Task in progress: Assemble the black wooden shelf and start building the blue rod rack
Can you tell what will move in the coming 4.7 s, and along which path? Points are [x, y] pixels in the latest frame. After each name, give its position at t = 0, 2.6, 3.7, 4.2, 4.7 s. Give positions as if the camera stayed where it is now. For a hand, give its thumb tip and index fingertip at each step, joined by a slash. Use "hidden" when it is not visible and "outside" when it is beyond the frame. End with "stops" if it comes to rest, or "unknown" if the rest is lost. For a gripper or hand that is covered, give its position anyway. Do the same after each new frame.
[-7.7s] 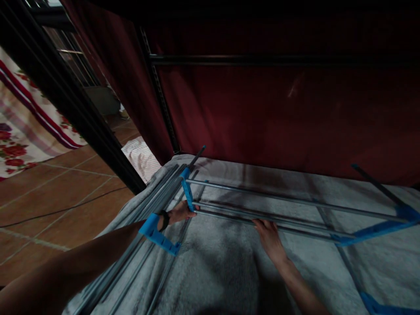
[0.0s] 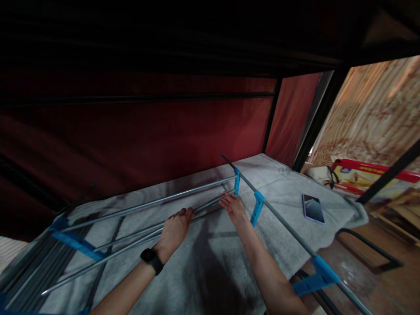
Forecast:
gray metal rod: [161, 230] [162, 216] [175, 212] [185, 210] [183, 211]
left hand: [191, 215]/[192, 213] [196, 205]/[197, 204] [176, 221]/[180, 216] [81, 236]/[103, 228] unknown
right hand: [225, 193]/[227, 195] [238, 196]/[238, 185] [194, 209]/[185, 208] [196, 210]/[187, 207] [198, 211]/[187, 207]

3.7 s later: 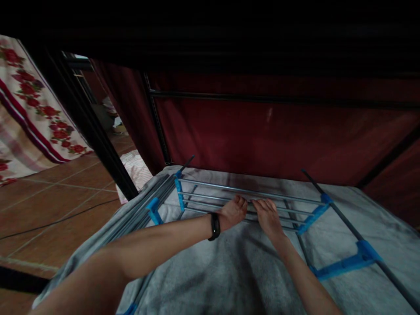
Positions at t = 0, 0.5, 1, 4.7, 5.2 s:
left hand: [244, 210]/[246, 208] [196, 187]/[203, 188] unknown
right hand: [259, 209]/[249, 203] [259, 211]/[250, 203] [261, 212]/[251, 203] [198, 192]/[194, 189] [206, 186]/[201, 186]

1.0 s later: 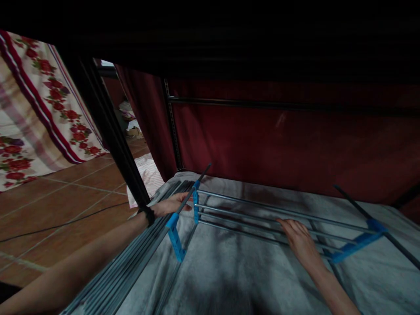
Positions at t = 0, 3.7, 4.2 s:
right hand: [288, 232]/[276, 221] [218, 205]/[212, 201] [226, 199]/[220, 198]

